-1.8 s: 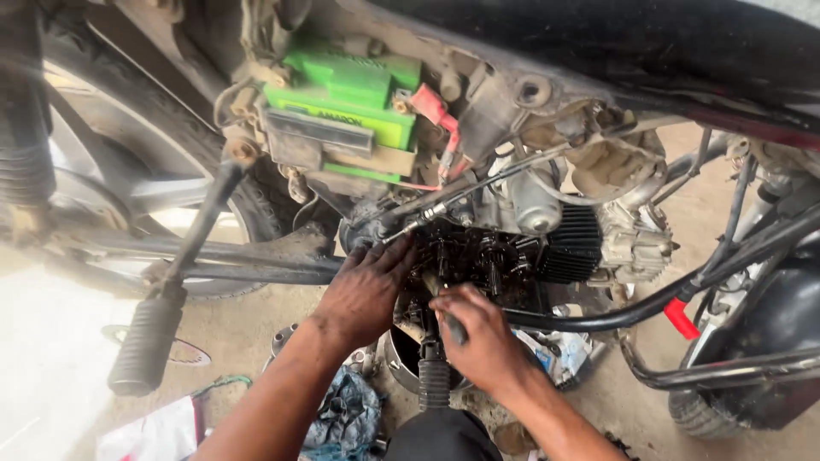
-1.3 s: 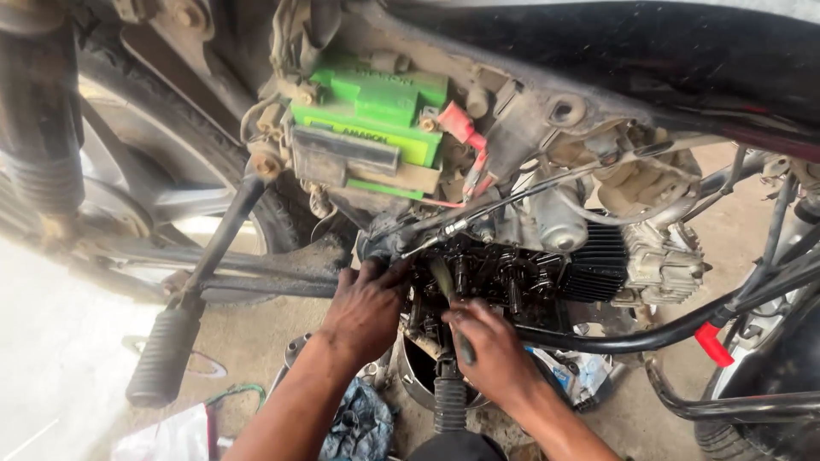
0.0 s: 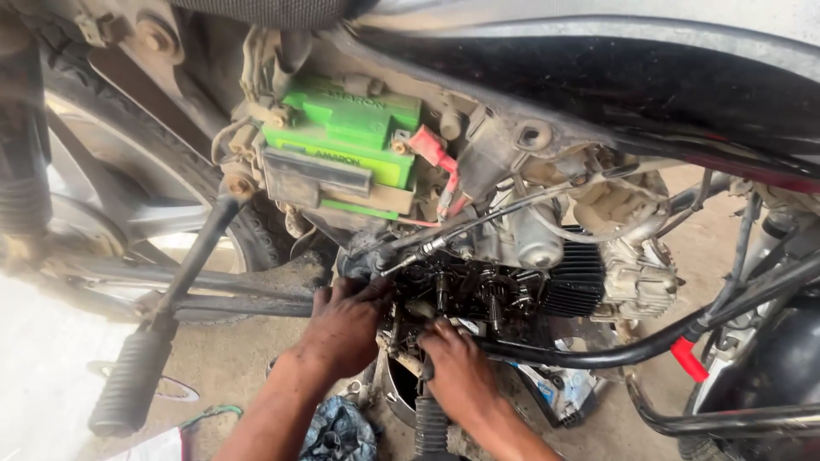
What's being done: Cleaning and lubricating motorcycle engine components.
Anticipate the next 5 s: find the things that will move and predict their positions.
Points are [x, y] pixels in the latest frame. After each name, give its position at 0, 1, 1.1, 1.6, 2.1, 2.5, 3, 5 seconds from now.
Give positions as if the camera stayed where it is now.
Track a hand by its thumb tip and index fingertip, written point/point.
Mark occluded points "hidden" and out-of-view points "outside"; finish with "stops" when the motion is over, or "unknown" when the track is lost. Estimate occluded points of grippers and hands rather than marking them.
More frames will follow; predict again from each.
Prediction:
dark-handled cleaning brush: [425, 334] [464, 351] [474, 349] [473, 356] [498, 360] [554, 362] [515, 378] hidden
right hand: [439, 377]/[420, 342] [463, 381]/[458, 348] [466, 382]/[462, 352] [479, 385]/[473, 360] [494, 378]/[491, 351] [534, 367]/[537, 354] [513, 374]/[515, 363] unknown

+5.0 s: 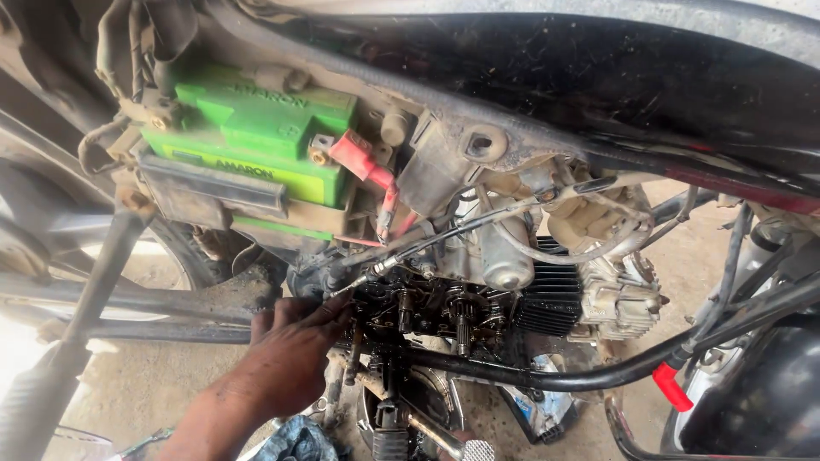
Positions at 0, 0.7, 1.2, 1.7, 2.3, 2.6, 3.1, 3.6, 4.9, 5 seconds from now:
dark-handled cleaning brush: hidden hidden [481, 335] [461, 333] [527, 352] [517, 344] [507, 342] [542, 354] [546, 380] [531, 371]

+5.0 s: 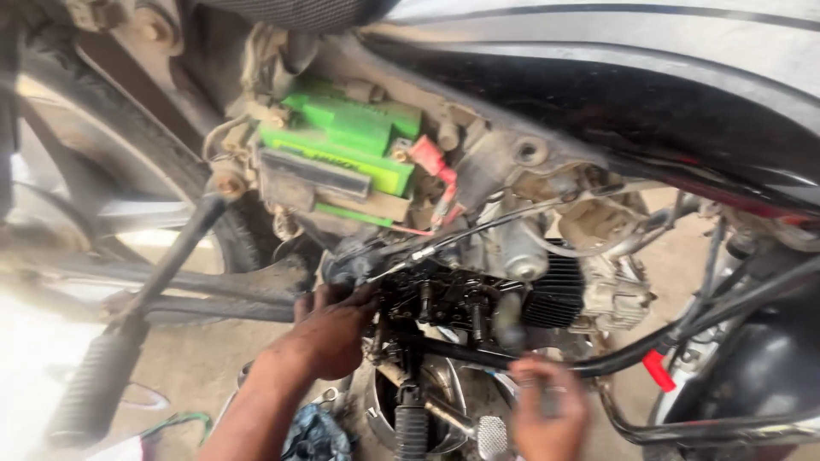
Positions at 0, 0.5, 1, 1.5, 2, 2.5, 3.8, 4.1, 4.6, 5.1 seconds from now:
dark-handled cleaning brush: [527, 359] [552, 352] [519, 383] [523, 376] [505, 376] [450, 350] [424, 319] [433, 327] [442, 318] [485, 339]
right hand: [522, 370]/[526, 370] [552, 360]/[560, 358] [526, 397]/[529, 391] [516, 392]/[519, 389] [491, 367]/[491, 363] [444, 368]/[449, 362] [426, 333]/[434, 320] [438, 331]/[446, 324] [433, 327]/[441, 318] [473, 349]/[480, 343]

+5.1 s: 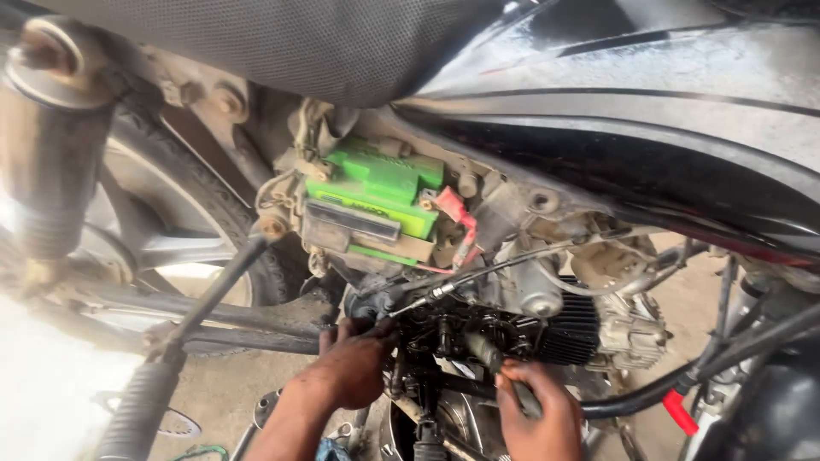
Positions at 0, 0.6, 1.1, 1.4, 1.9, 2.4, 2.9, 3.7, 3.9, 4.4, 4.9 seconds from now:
dark-handled cleaning brush: [505, 373] [502, 372] [502, 361] [494, 360] [503, 366] [529, 366] [508, 353] [441, 353] [432, 361] [420, 371] [416, 382]
right hand: [493, 382]/[499, 376] [490, 384]/[496, 380] [501, 375]/[507, 369] [511, 365]/[513, 361] [493, 390]/[495, 383] [500, 379]/[504, 371] [493, 371]/[501, 363] [441, 372]/[446, 361] [423, 378]/[424, 368] [411, 384]/[415, 373] [412, 386]/[413, 370]

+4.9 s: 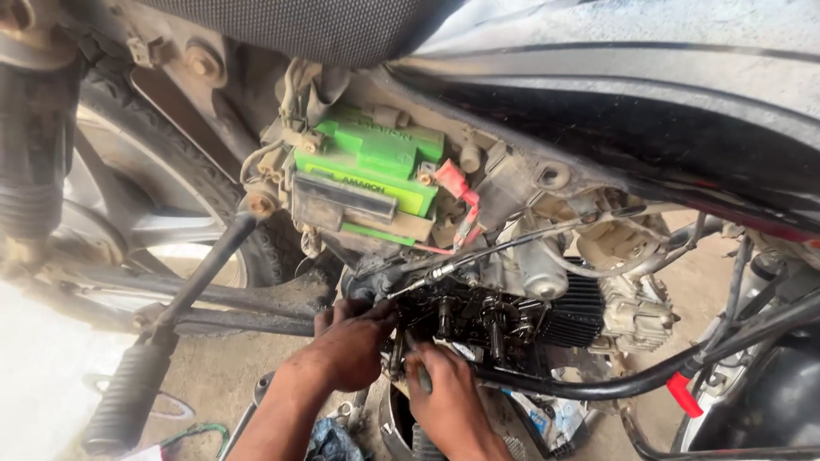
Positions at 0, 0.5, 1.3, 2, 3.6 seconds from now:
dark-handled cleaning brush: [418, 362] [441, 361] [497, 371] [483, 363] [487, 358]
right hand: [414, 367]/[414, 351] [438, 384]/[436, 371] [497, 426]/[488, 385] [475, 402]/[468, 380] [490, 369]/[495, 357]

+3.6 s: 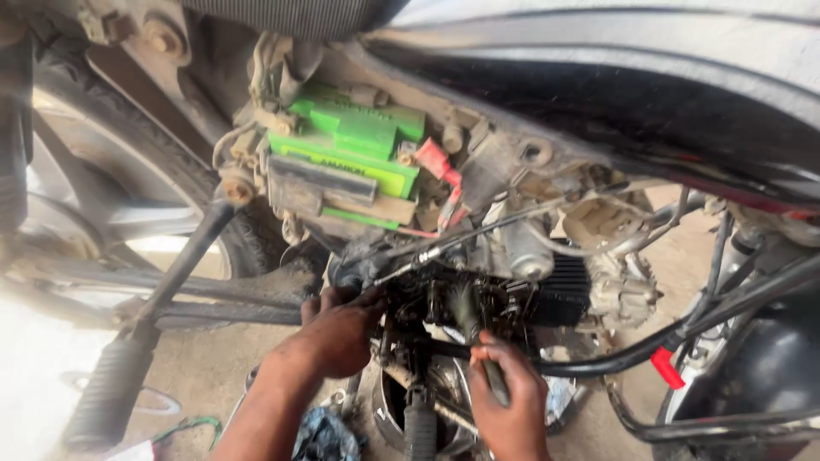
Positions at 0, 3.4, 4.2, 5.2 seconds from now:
clear plastic squeeze bottle: hidden [530, 412] [526, 435] [591, 455]
left hand: [354, 335]/[391, 300] [372, 392]/[398, 359] [364, 346]/[393, 314] [370, 351]/[390, 312]
right hand: [484, 357]/[488, 345] [543, 438]/[521, 383] outside/[509, 399] [584, 459]/[574, 408]

